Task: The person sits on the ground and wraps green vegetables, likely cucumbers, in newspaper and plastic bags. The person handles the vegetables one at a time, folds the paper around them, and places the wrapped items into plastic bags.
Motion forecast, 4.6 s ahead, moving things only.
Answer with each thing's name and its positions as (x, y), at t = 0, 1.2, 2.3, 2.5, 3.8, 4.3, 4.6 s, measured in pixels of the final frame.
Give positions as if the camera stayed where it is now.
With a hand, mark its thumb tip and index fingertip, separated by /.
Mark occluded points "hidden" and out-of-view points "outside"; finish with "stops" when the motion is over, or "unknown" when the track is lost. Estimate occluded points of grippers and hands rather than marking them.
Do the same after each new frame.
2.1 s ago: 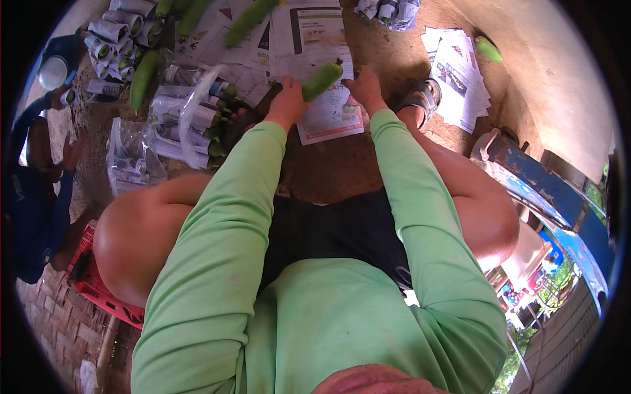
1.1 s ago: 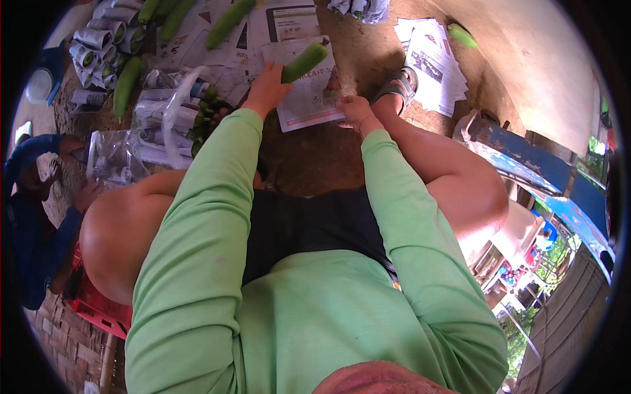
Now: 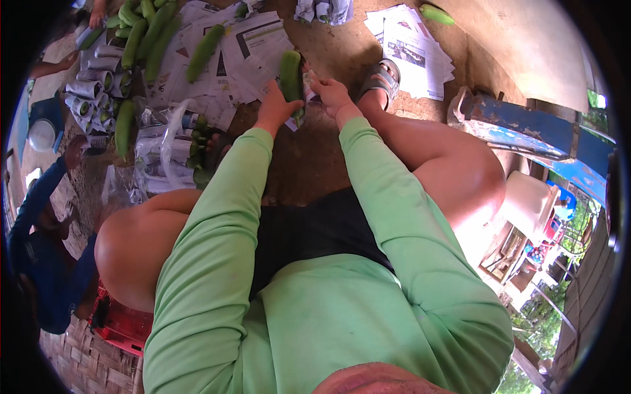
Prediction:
green cucumber: (291, 81) (293, 74) (290, 72) (291, 70) hidden hidden (314, 77)
newspaper sheet with red print: (304, 94) (313, 89) (306, 82) (306, 74) (296, 72) (287, 64) (297, 74)
left hand: (301, 104)/(275, 82) (309, 109)/(301, 97) (297, 93)/(299, 91) (297, 94)/(298, 92) (291, 77)/(288, 77) (286, 78)/(276, 61) (290, 73)/(286, 42)
right hand: (310, 84)/(310, 82) (320, 86)/(321, 85) (308, 86)/(311, 68) (304, 98)/(301, 88) (312, 72)/(312, 70) (293, 81)/(288, 70) (287, 75)/(293, 69)

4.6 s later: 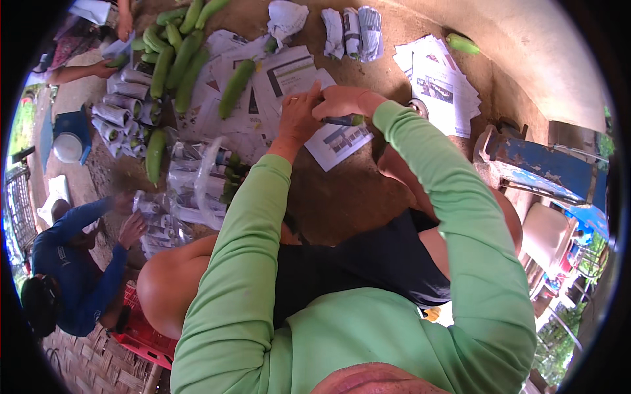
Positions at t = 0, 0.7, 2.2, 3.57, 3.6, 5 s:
newspaper sheet with red print: (330, 117) (282, 81) (212, 160) hidden hidden hidden
green cucumber: (236, 88) (236, 88) (236, 88) (300, 60) (301, 58) (342, 115)
left hand: (323, 114)/(319, 84) (282, 98)/(270, 61) (214, 163)/(205, 159) (288, 102)/(275, 77) (304, 92)/(290, 72) (332, 135)/(323, 115)
right hand: (321, 119)/(326, 110) (307, 109)/(301, 77) (224, 174)/(221, 156) (308, 49)/(304, 49) (313, 48)/(307, 49) (361, 124)/(364, 127)

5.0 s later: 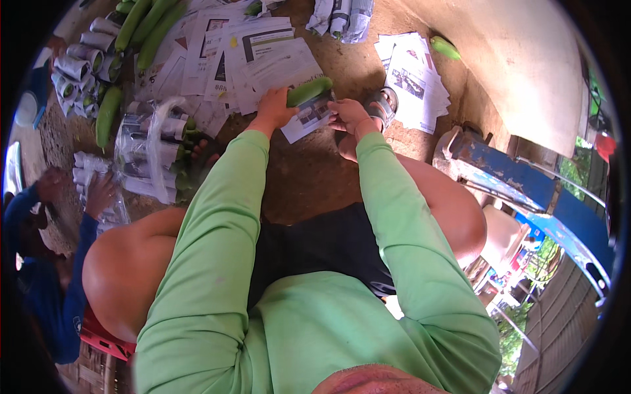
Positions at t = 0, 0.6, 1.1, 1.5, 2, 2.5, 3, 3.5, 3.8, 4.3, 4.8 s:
newspaper sheet with colourful advert: (299, 103) (292, 74) (288, 73) (294, 75) outside outside outside outside outside outside outside
left hand: (295, 111)/(288, 89) (299, 100)/(293, 86) (289, 88)/(287, 88) (302, 107)/(299, 78) outside outside outside unknown
right hand: (327, 103)/(330, 107) (334, 78)/(333, 80) (306, 91)/(298, 76) (307, 101)/(302, 93) unknown

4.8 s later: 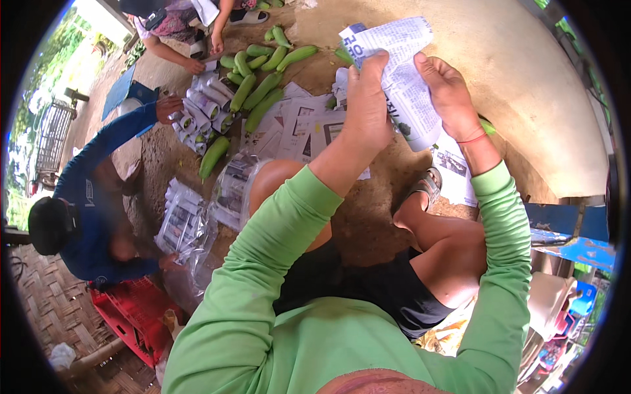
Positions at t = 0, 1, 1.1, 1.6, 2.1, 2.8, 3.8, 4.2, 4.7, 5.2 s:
newspaper sheet with colourful advert: (396, 79) (404, 97) (406, 96) (414, 61) (283, 129) (260, 203) hidden hidden hidden hidden
green cucumber: (214, 157) (214, 157) (214, 157) (214, 157) (214, 157) (214, 157) (217, 154) (204, 155) (303, 148) (333, 150)
newspaper sheet with black-framed picture: (333, 138) (333, 138) (333, 138) (333, 138) (333, 138) (333, 138) (333, 138) (333, 138) (333, 138) (340, 151)
left hand: (383, 53)/(394, 52) (417, 63)/(407, 62) (412, 58)/(401, 58) (409, 37)/(387, 40) (261, 139)/(259, 131) (243, 206)/(238, 206) (216, 169)/(203, 159) (195, 158)/(209, 158) (304, 161)/(301, 148) (330, 167)/(321, 148)
right hand: (418, 56)/(412, 72) (419, 60)/(404, 53) (423, 57)/(396, 61) (433, 30)/(417, 39) (298, 137)/(306, 136) (262, 213)/(270, 207) (359, 193)/(358, 173) (360, 185)/(357, 176) (359, 182)/(358, 174) (361, 172)/(371, 168)

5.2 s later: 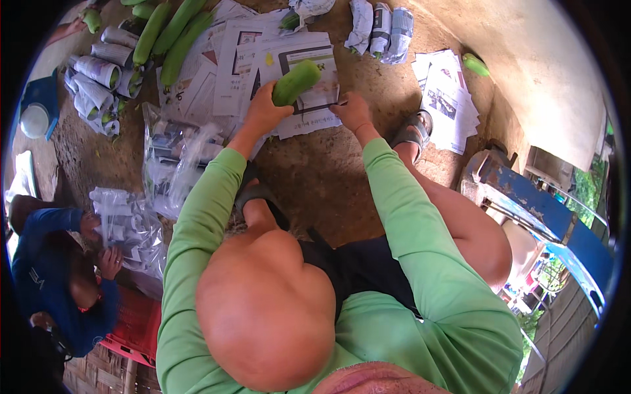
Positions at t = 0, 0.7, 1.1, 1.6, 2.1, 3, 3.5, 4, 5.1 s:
green cucumber: (294, 84) (302, 82) (311, 88) (312, 85) (294, 78) (237, 63) hidden hidden hidden
newspaper sheet with black-framed picture: (308, 91) (309, 98) (307, 101) (299, 74) (287, 69) (250, 122) (201, 197) (197, 214) (191, 199)
left hand: (291, 109)/(275, 82) (297, 106)/(285, 80) (304, 107)/(295, 82) (309, 94)/(305, 82) (302, 87)/(297, 72) (271, 115)/(265, 95) (222, 144)/(220, 127) (215, 165)/(214, 147) (188, 199)/(179, 195)
right hand: (331, 108)/(344, 101) (335, 113)/(336, 112) (343, 109)/(347, 105) (342, 82)/(342, 76) (311, 100)/(307, 76) (327, 40)/(307, 57) (248, 157)/(244, 145) (247, 180)/(245, 163) (226, 198)/(208, 189)

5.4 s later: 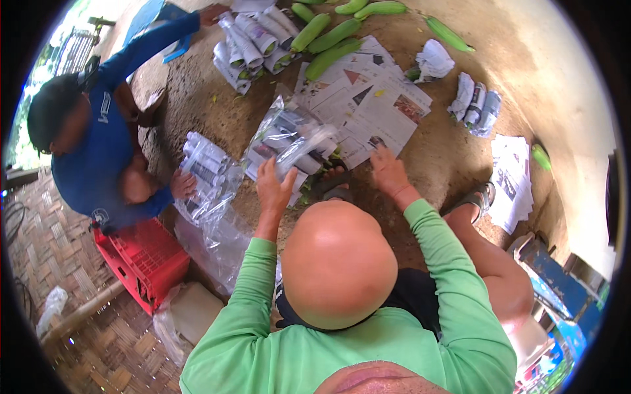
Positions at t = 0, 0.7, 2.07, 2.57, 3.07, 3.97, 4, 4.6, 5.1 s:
clear plastic bag of wrapped cucumbers: (291, 146) (298, 132) stops
green cucumber: (311, 33) (309, 29) (385, 107) (384, 108) (372, 113) (397, 125) stops
left hand: (289, 170)/(274, 161) (303, 46)/(289, 38) (370, 120)/(366, 105) (369, 120)/(367, 103) (358, 117)/(358, 99) (358, 132)/(352, 120) (357, 133)/(352, 121) (363, 127)/(353, 109) (362, 131)/(372, 122)
right hand: (375, 167)/(372, 153) (393, 176)/(394, 151) (384, 157)/(379, 142) (386, 157)/(384, 149) (390, 124)/(387, 106) (401, 144)/(408, 132) stops

